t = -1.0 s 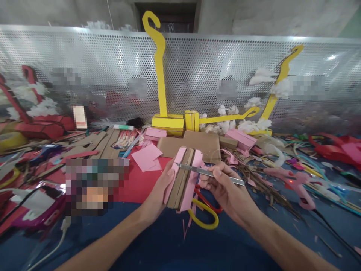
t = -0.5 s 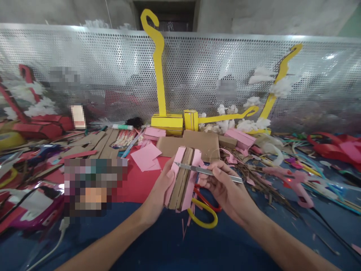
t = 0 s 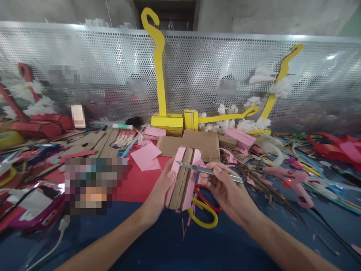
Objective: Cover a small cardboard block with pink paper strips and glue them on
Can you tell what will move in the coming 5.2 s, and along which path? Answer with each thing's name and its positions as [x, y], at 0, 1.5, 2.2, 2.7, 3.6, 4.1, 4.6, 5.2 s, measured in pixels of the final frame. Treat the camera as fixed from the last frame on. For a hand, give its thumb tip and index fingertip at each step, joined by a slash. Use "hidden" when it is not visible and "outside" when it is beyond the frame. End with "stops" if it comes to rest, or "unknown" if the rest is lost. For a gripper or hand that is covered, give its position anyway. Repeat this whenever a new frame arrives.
pink-covered cardboard block: [183, 179] [183, 179] [181, 177] [188, 184] [189, 185] [192, 184] [195, 187] [185, 178]
silver craft knife: [209, 172] [211, 170] [216, 167] [231, 166] [225, 168] [221, 173] [224, 173] [224, 171]
left hand: [174, 169]/[181, 154] [174, 168]/[180, 155] [171, 168]/[176, 155] [181, 175]/[184, 158] [187, 179]/[187, 161] [190, 189]/[186, 161] [191, 187]/[187, 161] [181, 173]/[176, 156]
right hand: [214, 167]/[208, 167] [215, 166]/[210, 167] [221, 162]/[215, 163] [214, 174]/[209, 168] [208, 178]/[207, 177] [208, 179]/[208, 186] [211, 180]/[213, 189] [208, 177]/[206, 182]

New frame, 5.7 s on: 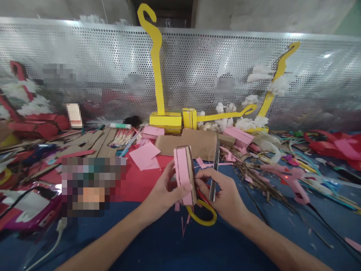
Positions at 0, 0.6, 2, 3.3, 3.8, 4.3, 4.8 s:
pink-covered cardboard block: [185, 176] [175, 166] [185, 166] [185, 166] [185, 166] [185, 166] [191, 165]
silver craft knife: [215, 169] [208, 182] [190, 185] [191, 184] [194, 182] [213, 168] [213, 168]
left hand: [190, 183]/[184, 158] [180, 169]/[180, 162] [190, 189]/[190, 191] [176, 170]/[176, 181] [150, 153]/[152, 154] [174, 165]/[172, 153] [180, 173]/[181, 160]
right hand: [198, 182]/[197, 183] [201, 191]/[189, 185] [188, 203]/[181, 206] [190, 200]/[184, 200] [195, 199]/[186, 201] [217, 179]/[201, 169] [213, 169]/[205, 159]

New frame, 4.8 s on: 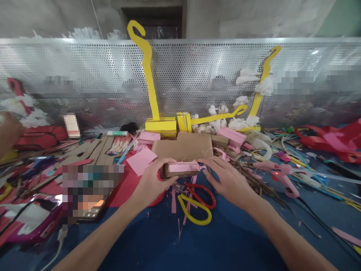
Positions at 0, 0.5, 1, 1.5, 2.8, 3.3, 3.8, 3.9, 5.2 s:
pink-covered cardboard block: [182, 169] [188, 181] [189, 184] [189, 183] [184, 180] [183, 180] [190, 166] [188, 167] [186, 174]
notched pink paper sheet: [141, 160] [141, 160] [141, 160] [141, 160] [141, 160] [141, 160] [144, 156] [144, 157] [153, 163]
left hand: [175, 177]/[175, 164] [184, 190]/[183, 173] [182, 188]/[184, 182] [177, 179]/[181, 183] [178, 175]/[174, 168] [174, 171]/[171, 165] [147, 160]/[141, 150] [148, 163]/[138, 152] [155, 156]/[153, 156]
right hand: [206, 171]/[198, 162] [194, 190]/[189, 171] [194, 193]/[187, 178] [192, 189]/[184, 177] [196, 179]/[189, 171] [197, 178]/[189, 169] [202, 167]/[198, 160] [200, 168]/[197, 161] [195, 177]/[197, 164]

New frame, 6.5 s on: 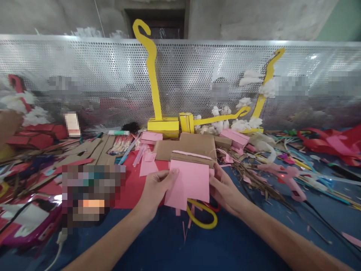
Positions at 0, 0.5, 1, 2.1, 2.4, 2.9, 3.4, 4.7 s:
pink-covered cardboard block: [193, 159] [191, 160] [192, 160] [208, 145] [190, 146] [184, 168] [184, 168] [190, 251]
scissors with red and yellow handles: [200, 209] [200, 209] [200, 209] [200, 209] [200, 209] [192, 201] [164, 180] [147, 183]
notched pink paper sheet: [188, 184] [186, 183] [186, 184] [169, 164] [162, 162] [135, 147] [117, 153] [127, 156]
left hand: [178, 170]/[175, 186] [177, 169]/[167, 187] [177, 170]/[171, 186] [166, 164]/[164, 163] [157, 158]/[158, 159] [135, 145]/[133, 152] [126, 147]/[126, 149] [132, 152]/[132, 155]
right hand: [207, 173]/[206, 163] [206, 173]/[203, 163] [207, 174]/[203, 162] [213, 151]/[218, 146] [194, 154]/[199, 148] [204, 208]/[195, 198] [174, 185]/[172, 180] [210, 259]/[190, 228]

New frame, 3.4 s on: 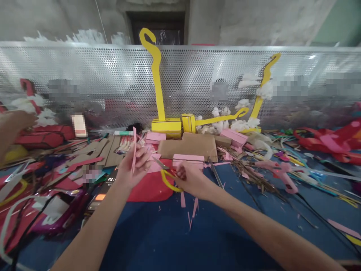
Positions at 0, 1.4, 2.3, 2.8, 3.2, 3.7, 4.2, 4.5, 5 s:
pink-covered cardboard block: [188, 161] [199, 228] [190, 185] [188, 153] [201, 136] [208, 157] [195, 177] [195, 180] [192, 182]
scissors with red and yellow handles: [171, 175] [155, 173] stops
notched pink paper sheet: [134, 151] [143, 153] [143, 154] [143, 153] [141, 153] [180, 190] stops
left hand: [138, 147]/[137, 148] [143, 150]/[142, 153] [145, 150]/[144, 154] [145, 150]/[143, 155] [143, 149]/[142, 154] [174, 171]/[173, 162] [193, 179]/[183, 156] [179, 164]/[180, 160] [187, 172]/[184, 157]
right hand: [179, 180]/[177, 176] [213, 240]/[195, 217] [191, 188]/[198, 182] [187, 160]/[196, 158] [195, 142]/[200, 141] [210, 149]/[195, 156] [196, 164]/[189, 179] [195, 166]/[188, 182] [191, 176]/[190, 176]

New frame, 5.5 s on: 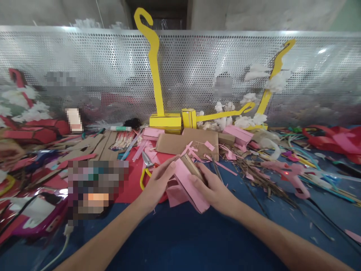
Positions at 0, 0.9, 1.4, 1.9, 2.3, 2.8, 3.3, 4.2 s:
pink-covered cardboard block: [192, 184] [196, 162] stops
silver craft knife: [220, 179] [220, 179] [229, 170] [228, 176] [251, 183] [248, 198] [227, 172] [227, 177]
notched pink paper sheet: [177, 193] [179, 185] [195, 215] [196, 216] [196, 214] [198, 213] [202, 218] [200, 215]
left hand: [175, 162]/[181, 157] [173, 172]/[170, 175] [188, 196]/[190, 187] [191, 204]/[190, 190] [189, 201]/[197, 194] [192, 203]/[193, 183] [193, 201]/[192, 173] [205, 205]/[199, 190]
right hand: [191, 176]/[189, 172] [215, 156]/[211, 158] [238, 173]/[231, 166] [234, 182]/[227, 177] [250, 184]/[242, 177] [230, 193]/[229, 192] [218, 168]/[215, 169] [220, 170]/[214, 173]

